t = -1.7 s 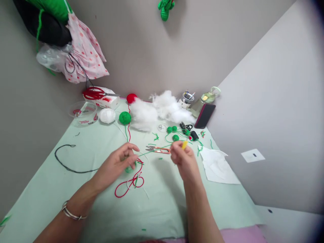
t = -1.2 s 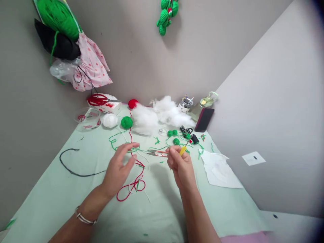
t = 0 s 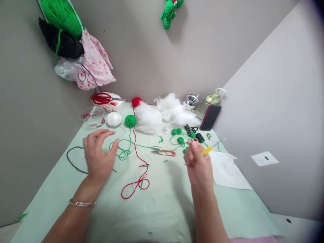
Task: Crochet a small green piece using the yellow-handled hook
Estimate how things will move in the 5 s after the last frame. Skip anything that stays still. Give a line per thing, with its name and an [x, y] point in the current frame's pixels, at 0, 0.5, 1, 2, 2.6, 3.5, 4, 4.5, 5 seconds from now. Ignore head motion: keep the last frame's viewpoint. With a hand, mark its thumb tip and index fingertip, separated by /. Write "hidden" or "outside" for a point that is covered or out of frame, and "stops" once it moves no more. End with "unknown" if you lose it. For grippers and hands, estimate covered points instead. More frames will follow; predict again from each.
yellow-handled crochet hook: [207, 151] [169, 161] [166, 157] [169, 157] [166, 158] [174, 165] [168, 176] [174, 153] [170, 156]
green yarn crochet piece: [185, 145] [151, 159] [150, 161] [152, 158] [152, 160] [148, 157] [149, 160] [152, 163] [152, 164]
left hand: [120, 139]/[116, 137] [137, 147]/[137, 150] [149, 160]/[148, 155] [152, 161]/[151, 161] [156, 163]/[155, 164] [149, 157]/[144, 157] [153, 161]/[147, 157] [153, 163]/[149, 160] [154, 164]/[151, 160]
right hand: [192, 141]/[188, 144] [154, 161]/[155, 168] [150, 161]/[150, 163] [152, 157]/[155, 160] [151, 158]/[154, 160] [159, 159]/[155, 162] [154, 166]/[147, 165] [166, 150]/[160, 161] [162, 155]/[155, 162]

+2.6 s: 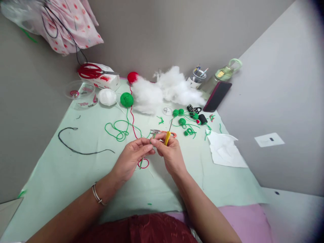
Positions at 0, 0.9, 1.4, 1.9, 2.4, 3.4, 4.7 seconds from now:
yellow-handled crochet hook: [167, 138] [177, 146] [169, 157] [177, 133] [173, 136] [185, 147] [179, 147]
left hand: [156, 144]/[154, 145] [148, 137]/[143, 138] [153, 142]/[146, 138] [153, 144]/[149, 141] [154, 145]/[150, 141] [155, 148]/[156, 130] [156, 145]/[144, 124]
right hand: [151, 139]/[154, 141] [160, 140]/[155, 143] [154, 148]/[146, 146] [168, 130]/[161, 142] [163, 136]/[154, 143] [169, 144]/[158, 146] [161, 146]/[151, 145]

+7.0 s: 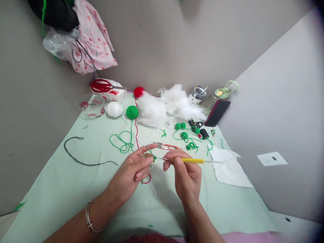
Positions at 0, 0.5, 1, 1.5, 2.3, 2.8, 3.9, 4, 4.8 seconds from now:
yellow-handled crochet hook: [190, 161] [175, 174] [184, 153] [184, 174] [188, 155] [185, 155] [189, 156] [185, 154] [188, 170]
right hand: [174, 158]/[164, 159] [163, 163]/[155, 158] [173, 154]/[164, 158] [168, 163]/[158, 159] [178, 153]/[168, 156] [177, 155]/[165, 159] [176, 153]/[168, 156] [176, 152]/[167, 156] [170, 162]/[161, 159]

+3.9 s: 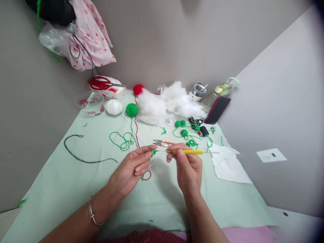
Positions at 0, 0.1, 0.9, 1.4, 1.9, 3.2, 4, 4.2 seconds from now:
yellow-handled crochet hook: [189, 152] [185, 150] [188, 166] [165, 178] [183, 152] [166, 179] [183, 156] [178, 157]
green yarn crochet piece: [154, 153] [154, 154] [155, 156] [151, 153] [157, 158] [151, 154] [158, 157] [158, 160]
right hand: [176, 149]/[168, 152] [176, 149]/[167, 152] [170, 158]/[161, 155] [157, 162]/[149, 155] [172, 151]/[164, 155] [159, 162]/[149, 157] [169, 153]/[162, 152] [162, 156]/[158, 156]

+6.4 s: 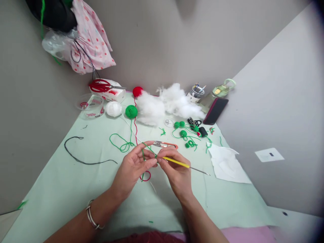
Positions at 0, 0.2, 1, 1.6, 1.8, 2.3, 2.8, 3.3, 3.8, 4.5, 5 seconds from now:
left hand: [158, 157]/[155, 144] [158, 158]/[157, 144] [157, 156]/[155, 145] [154, 154]/[153, 145] [155, 155]/[155, 146] [154, 154]/[154, 144] [152, 154]/[154, 142] [150, 153]/[152, 144] [152, 153]/[152, 144] [156, 155]/[153, 145] [156, 157]/[149, 136]

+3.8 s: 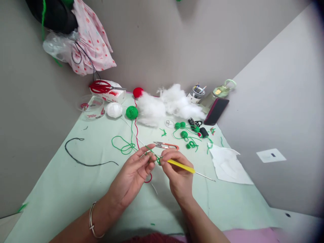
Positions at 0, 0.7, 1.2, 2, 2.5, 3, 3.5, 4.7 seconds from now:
yellow-handled crochet hook: [181, 166] [178, 165] [180, 164] [174, 192] [188, 170] [166, 188] [186, 163] [186, 153]
green yarn crochet piece: [159, 161] [157, 160] [158, 160] [152, 155] [152, 157] [149, 158] [153, 157] [156, 162]
left hand: [153, 155]/[153, 146] [157, 157]/[154, 146] [157, 158]/[150, 137] [151, 152]/[144, 140] [153, 154]/[154, 144] stops
right hand: [160, 159]/[163, 162] [161, 159]/[160, 160] [163, 159]/[159, 159] [161, 171]/[152, 165] [169, 163]/[161, 161] [156, 167]/[149, 160] [169, 157]/[162, 157] [175, 154]/[166, 157]

